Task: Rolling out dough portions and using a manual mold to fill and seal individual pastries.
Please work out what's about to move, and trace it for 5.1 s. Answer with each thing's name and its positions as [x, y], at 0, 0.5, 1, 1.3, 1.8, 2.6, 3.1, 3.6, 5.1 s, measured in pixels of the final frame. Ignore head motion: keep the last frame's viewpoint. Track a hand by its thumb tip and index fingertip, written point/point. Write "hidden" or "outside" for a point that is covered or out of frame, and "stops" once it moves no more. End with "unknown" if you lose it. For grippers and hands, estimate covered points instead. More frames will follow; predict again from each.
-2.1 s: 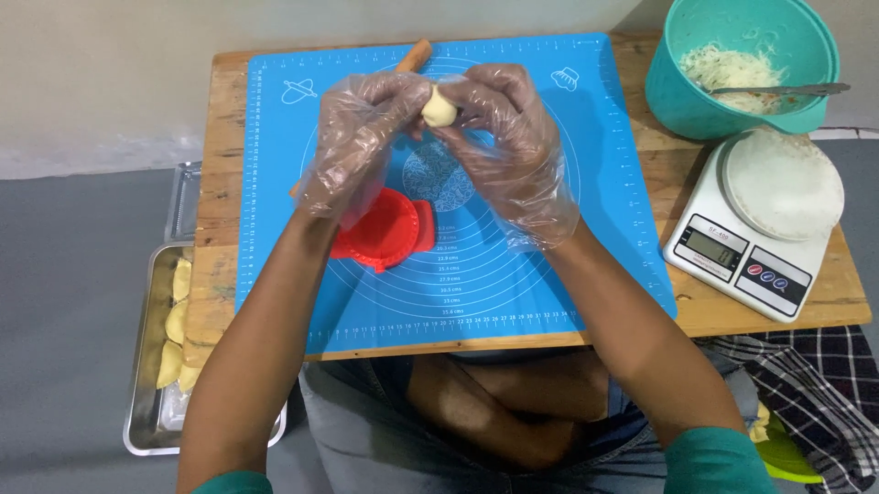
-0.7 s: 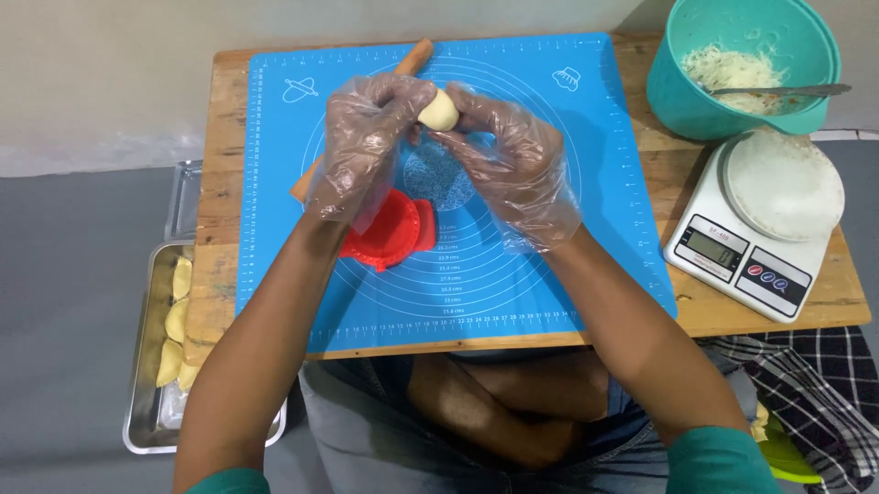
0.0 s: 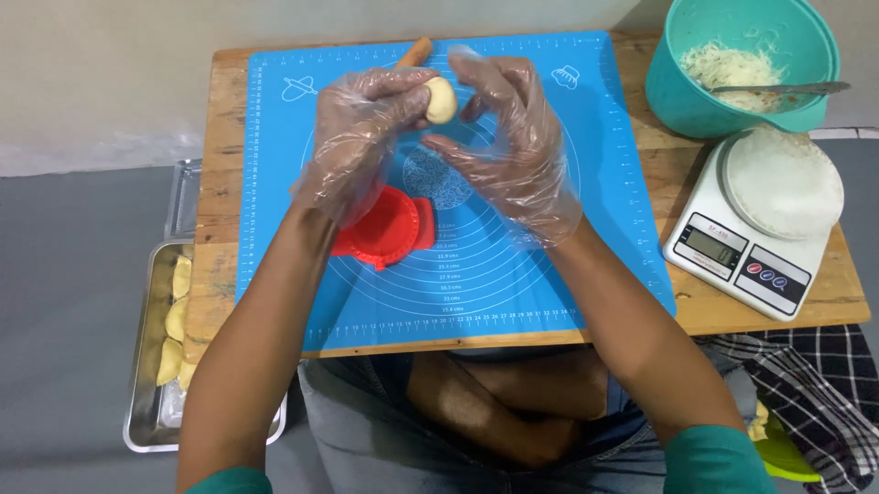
left hand: [426, 102]/[430, 79] [452, 130]/[448, 109] [429, 101]/[441, 103] [432, 108]/[430, 114] [430, 105]/[444, 92] [430, 101]/[439, 101] [434, 110]/[440, 95] [449, 119]/[444, 103] [429, 103]/[429, 80]
right hand: [424, 140]/[449, 69] [441, 124]/[449, 90] [439, 128]/[444, 89] [439, 128]/[449, 85] [441, 121]/[452, 79] [441, 122]/[446, 94] [437, 132]/[446, 90] [441, 127]/[467, 69] [442, 118]/[452, 109]

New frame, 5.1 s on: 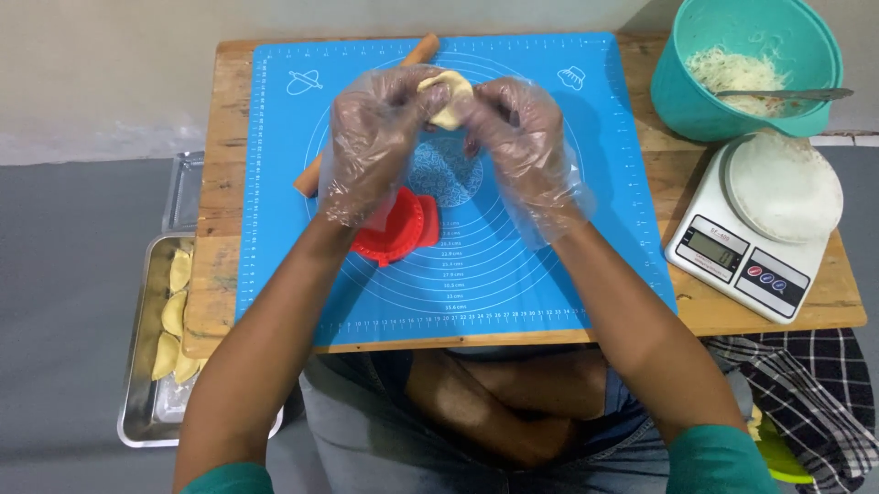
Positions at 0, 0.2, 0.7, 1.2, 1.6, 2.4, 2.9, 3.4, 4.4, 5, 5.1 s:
pale yellow piece of dough: [448, 99] [452, 101] [455, 84] [459, 78] [464, 95] [456, 101] [448, 108] [453, 86] [447, 114] [443, 100] [441, 103]
left hand: [443, 99]/[443, 76] [444, 93]/[454, 76] [443, 101]/[447, 102] [450, 112]/[453, 91] [444, 97]/[449, 113] [433, 85]/[436, 119] [445, 101]/[440, 116] [441, 98]/[434, 118] [433, 89]/[444, 98] [426, 75]/[425, 106] [423, 75]/[432, 98]
right hand: [454, 114]/[464, 106] [463, 111]/[468, 109] [457, 116]/[475, 114] [473, 100]/[465, 101] [472, 105]/[470, 97] [479, 96]/[476, 102] [449, 129]/[459, 118] [466, 107]/[467, 102] [460, 110]/[457, 100] [442, 121]/[451, 80] [442, 124]/[446, 83]

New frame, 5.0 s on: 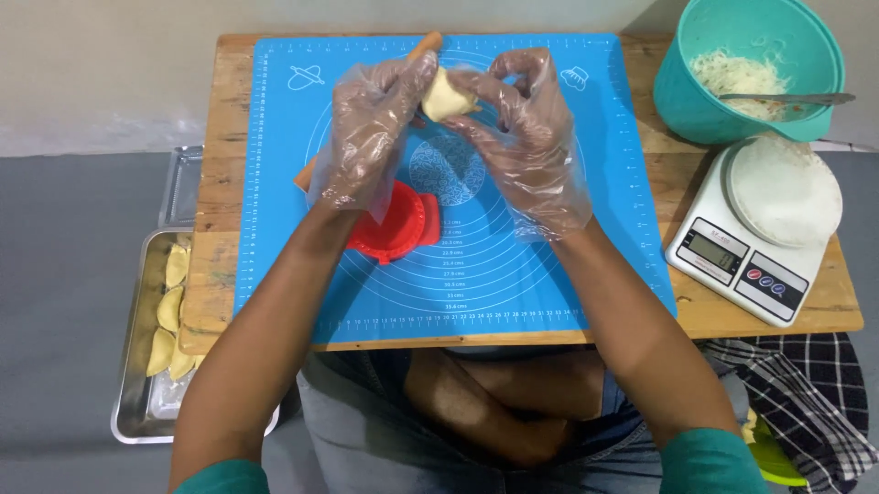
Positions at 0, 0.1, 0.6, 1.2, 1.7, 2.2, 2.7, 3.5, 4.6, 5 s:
pale yellow piece of dough: [446, 96] [445, 99] [458, 98] [458, 88] [477, 93] [463, 88] [469, 105] [455, 116] [460, 105] [452, 107]
left hand: [430, 70]/[428, 102] [427, 70]/[435, 94] [451, 113]/[452, 76] [443, 92]/[441, 49] [446, 92]/[463, 100] [446, 97]/[457, 94] [456, 119]/[461, 108] [444, 106]/[443, 104] [449, 114]/[453, 103] [436, 95]/[436, 86]
right hand: [445, 118]/[455, 75] [445, 121]/[450, 78] [449, 118]/[465, 106] [457, 119]/[477, 78] [478, 104]/[490, 106] [456, 120]/[479, 93] [452, 122]/[469, 82] [439, 135]/[454, 95] [447, 122]/[465, 95] [449, 125]/[463, 92]

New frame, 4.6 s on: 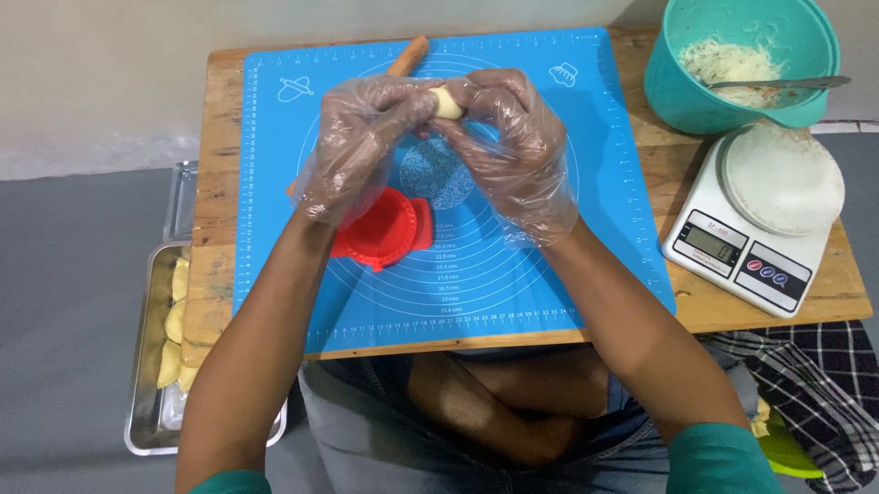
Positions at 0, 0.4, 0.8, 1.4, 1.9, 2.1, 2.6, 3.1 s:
pale yellow piece of dough: [444, 103] [437, 106] [437, 107] [434, 108] [441, 107] [433, 108] [439, 99] [425, 114]
left hand: [433, 113]/[436, 101] [420, 95]/[421, 86] [426, 103]/[430, 98] [428, 107]/[429, 100] [430, 112]/[432, 97] [428, 104]/[430, 98] [415, 88]/[433, 72] [422, 96]/[440, 83]

